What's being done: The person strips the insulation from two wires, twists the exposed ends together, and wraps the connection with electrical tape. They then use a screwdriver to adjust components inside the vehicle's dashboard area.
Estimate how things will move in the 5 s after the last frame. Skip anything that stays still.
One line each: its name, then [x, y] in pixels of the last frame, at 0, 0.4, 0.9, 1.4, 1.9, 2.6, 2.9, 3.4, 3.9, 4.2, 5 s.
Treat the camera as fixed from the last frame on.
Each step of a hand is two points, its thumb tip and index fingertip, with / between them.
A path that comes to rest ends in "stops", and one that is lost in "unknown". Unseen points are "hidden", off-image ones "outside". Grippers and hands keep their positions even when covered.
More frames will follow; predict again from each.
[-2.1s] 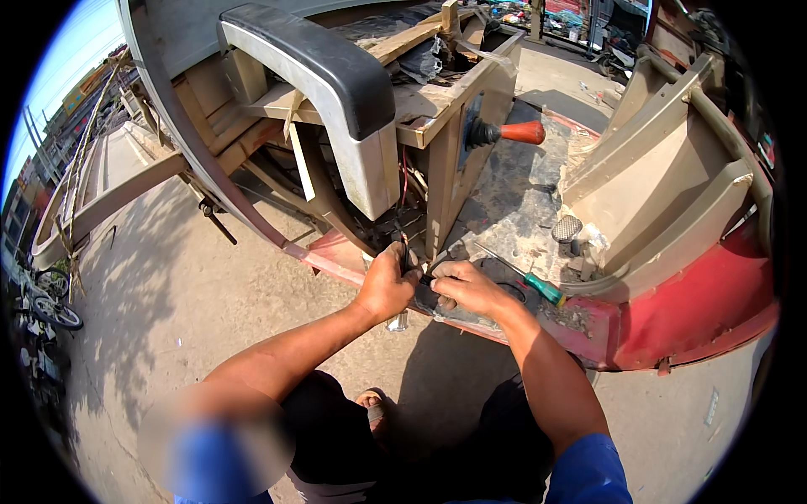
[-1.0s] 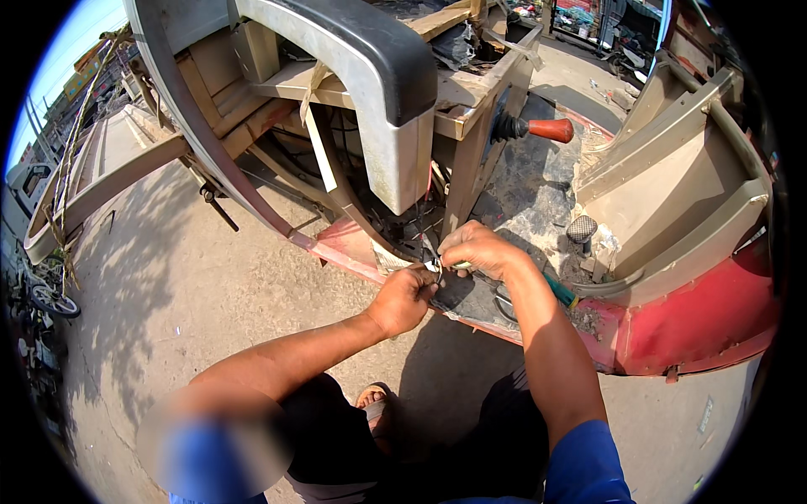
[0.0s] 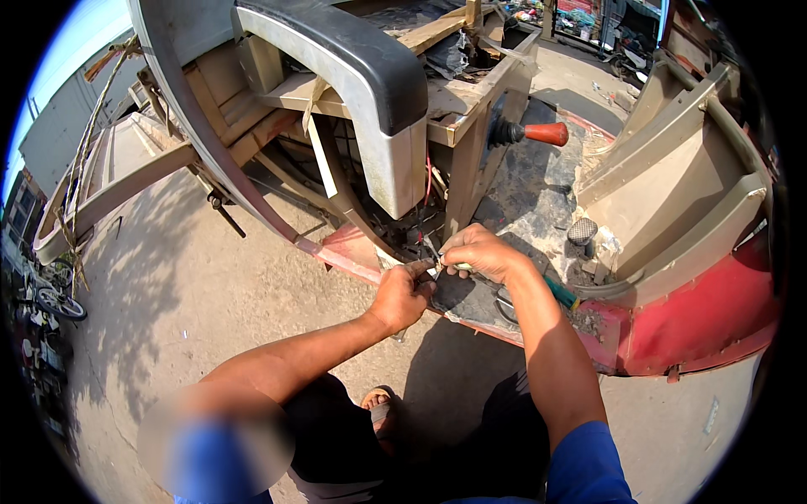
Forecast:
black electrical tape roll: [462, 266] [457, 252] [437, 249] [425, 245] [443, 268] [441, 264] [438, 273] [446, 276] [438, 266] [433, 266] [437, 273]
left hand: [430, 287]/[435, 269] [428, 284]/[431, 255] [434, 283]/[439, 267] [436, 283]/[437, 277] [429, 275]/[421, 254] [431, 273]/[438, 263] [430, 270]/[435, 265] [434, 274]/[438, 264] [456, 276]/[447, 268] [441, 264]/[442, 268] [440, 275]/[437, 267]
right hand: [446, 259]/[444, 263] [443, 251]/[444, 250] [457, 248]/[444, 241] [439, 255]/[443, 260] [454, 254]/[458, 262] [451, 254]/[448, 253] [445, 265]/[448, 272] [458, 278]/[465, 276] [459, 230]/[457, 257] [440, 244]/[440, 259] [452, 253]/[457, 261]

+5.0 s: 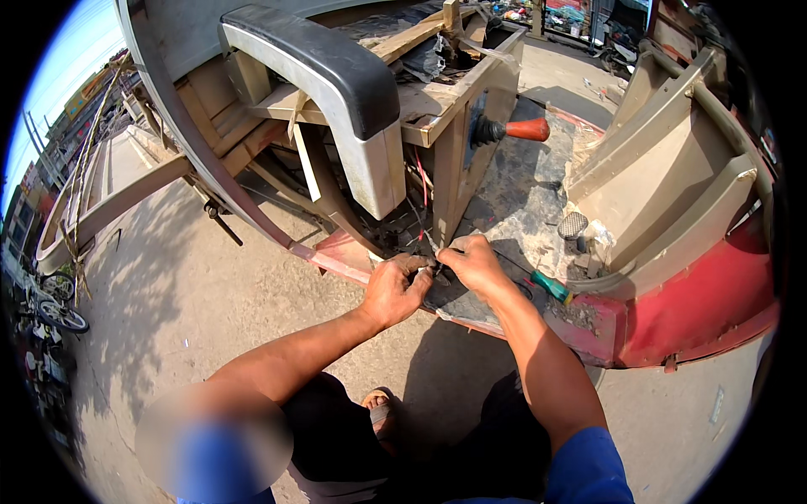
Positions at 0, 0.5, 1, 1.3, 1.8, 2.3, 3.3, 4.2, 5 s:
black electrical tape roll: [426, 272] [443, 282] [444, 286] [434, 282] [421, 266] [419, 260] [428, 275] [437, 272] [424, 267]
left hand: [429, 274]/[426, 267] [424, 274]/[430, 270] [428, 284]/[425, 273] [451, 296]/[437, 274] [416, 251]/[418, 265] [421, 246]/[418, 245] [434, 274]/[431, 270] [429, 270]/[423, 263] [435, 272]/[432, 252]
right hand: [442, 253]/[447, 260] [438, 261]/[434, 271] [432, 265]/[445, 279] [432, 243]/[449, 278] [436, 251]/[438, 265] [437, 254]/[445, 270] [436, 258]/[440, 269] [439, 254]/[437, 266] [447, 254]/[454, 269]

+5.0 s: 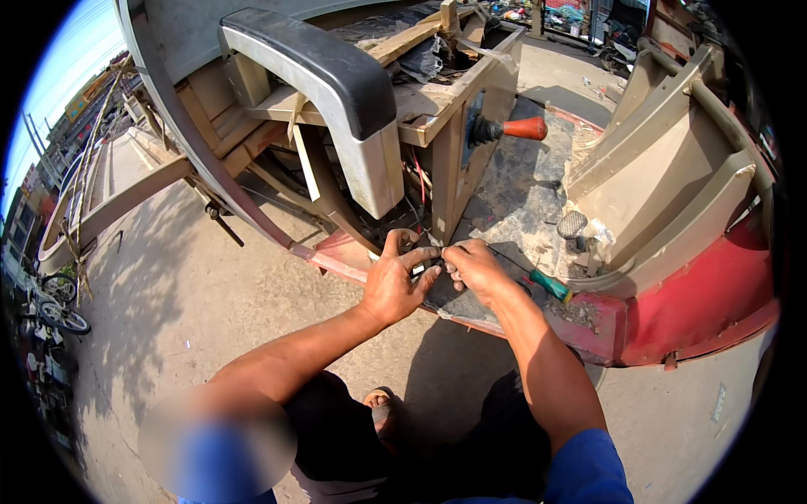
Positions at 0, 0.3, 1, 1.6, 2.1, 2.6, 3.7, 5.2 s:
black electrical tape roll: [422, 266] [442, 280] [438, 282] [425, 256] [420, 261] [439, 274] [429, 250] [420, 251]
thin spliced electrical wires: [438, 253] [433, 258] [425, 259] [440, 250] [432, 252] [428, 264] [437, 268] [430, 268]
left hand: [433, 272]/[430, 251] [429, 271]/[426, 269] [426, 273]/[420, 270] [438, 264]/[434, 273] [426, 257]/[420, 275] [425, 271]/[418, 278] [440, 266]/[434, 268] [435, 269]/[425, 277]
right hand: [445, 253]/[452, 268] [439, 255]/[444, 269] [434, 254]/[437, 271] [436, 243]/[441, 266] [435, 250]/[443, 265] [432, 280]/[437, 276] [441, 238]/[433, 242] [434, 249]/[430, 252]

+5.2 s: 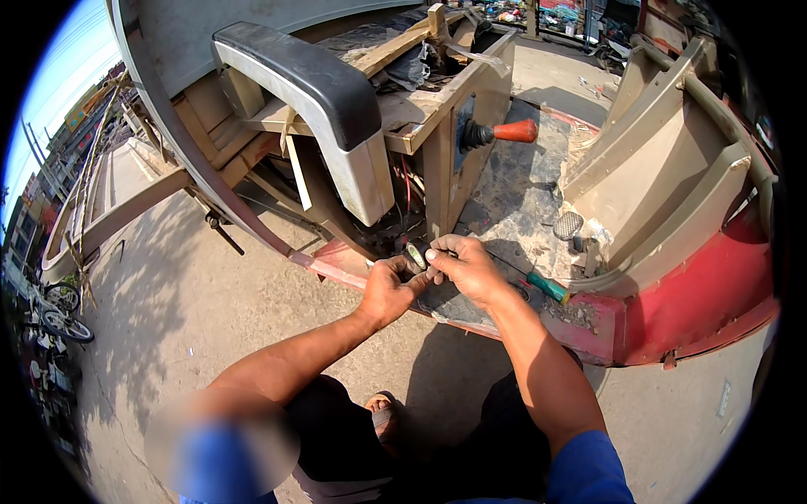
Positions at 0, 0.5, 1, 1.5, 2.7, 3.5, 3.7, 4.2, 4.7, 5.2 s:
black electrical tape roll: [416, 256] [409, 254] [414, 260] [414, 266] [438, 263] [421, 265] [419, 261] [422, 259] [443, 270] [424, 252]
thin spliced electrical wires: [426, 272] [423, 258] [421, 276] [410, 284] [418, 267] [414, 287] [416, 285] [416, 277] [424, 264] [422, 272]
left hand: [431, 274]/[422, 282] [423, 263]/[425, 284] [413, 253]/[419, 273] [410, 256]/[417, 278] [421, 280]/[417, 285] [408, 257]/[417, 274] [409, 256]/[421, 269] [416, 256]/[422, 277] [428, 270]/[420, 283] [430, 280]/[421, 290]
right hand: [429, 254]/[425, 257] [425, 250]/[422, 262] [428, 265]/[424, 263] [422, 273]/[417, 257] [438, 245]/[440, 265] [430, 258]/[426, 252] [431, 257]/[427, 248] [430, 263]/[429, 250] [437, 268]/[439, 255] [437, 257]/[433, 240]

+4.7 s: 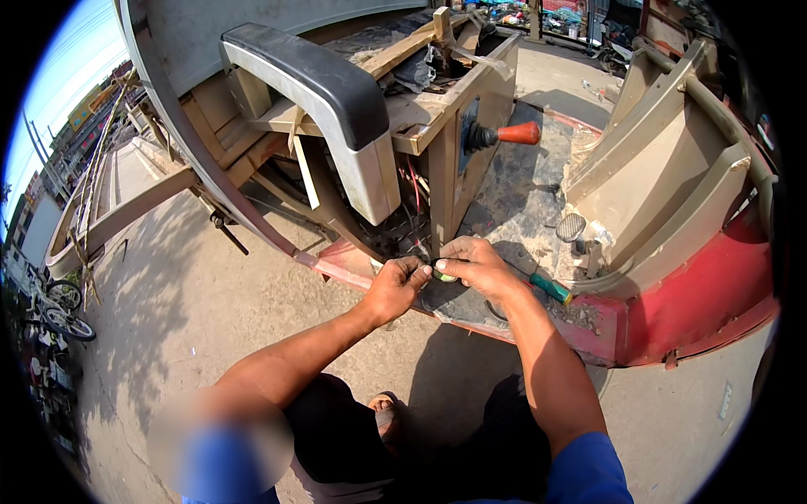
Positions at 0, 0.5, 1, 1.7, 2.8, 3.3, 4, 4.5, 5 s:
black electrical tape roll: [446, 271] [427, 253] [418, 266] [434, 272] [427, 263] [425, 270] [417, 266] [429, 283] [446, 286]
thin spliced electrical wires: [427, 265] [425, 273] [423, 278] [422, 266] [420, 277] [420, 288] [408, 292] [419, 273] [427, 271]
left hand: [432, 270]/[424, 283] [433, 281]/[425, 291] [437, 284]/[422, 300] [434, 290]/[425, 296] [430, 283]/[427, 289] [434, 296]/[433, 292] [425, 281]/[427, 289] stops
right hand: [440, 269]/[443, 256] [441, 257]/[436, 241] [426, 259]/[428, 257] [426, 262]/[437, 253] [441, 258]/[438, 257] [426, 255]/[427, 265] [430, 257]/[419, 270] [432, 277]/[435, 281] [438, 293]/[444, 282]

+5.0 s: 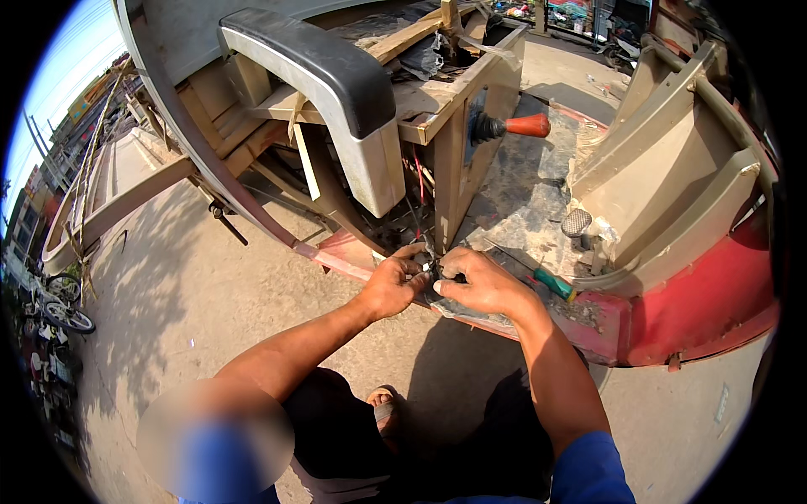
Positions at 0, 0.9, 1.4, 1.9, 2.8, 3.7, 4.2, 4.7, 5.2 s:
black electrical tape roll: [449, 280] [426, 269] [432, 271] [420, 271] [427, 271] [445, 271] [448, 263] [434, 269] [433, 261]
thin spliced electrical wires: [430, 265] [422, 253] [430, 251] [438, 249] [436, 256] [433, 257] [426, 268] [432, 253] [443, 248]
left hand: [425, 278]/[425, 282] [440, 278]/[430, 264] [432, 273]/[435, 271] [418, 262]/[427, 267] [438, 281]/[437, 270] [434, 265]/[433, 255] [438, 286]/[437, 266] [438, 280]/[444, 264] [422, 265]/[431, 258]
right hand: [442, 287]/[448, 275] [438, 247]/[441, 268] [437, 247]/[437, 258] [441, 247]/[443, 260] [442, 253]/[444, 266] [439, 280]/[442, 257] [428, 281]/[444, 258] [439, 249]/[438, 258] [447, 246]/[450, 263]

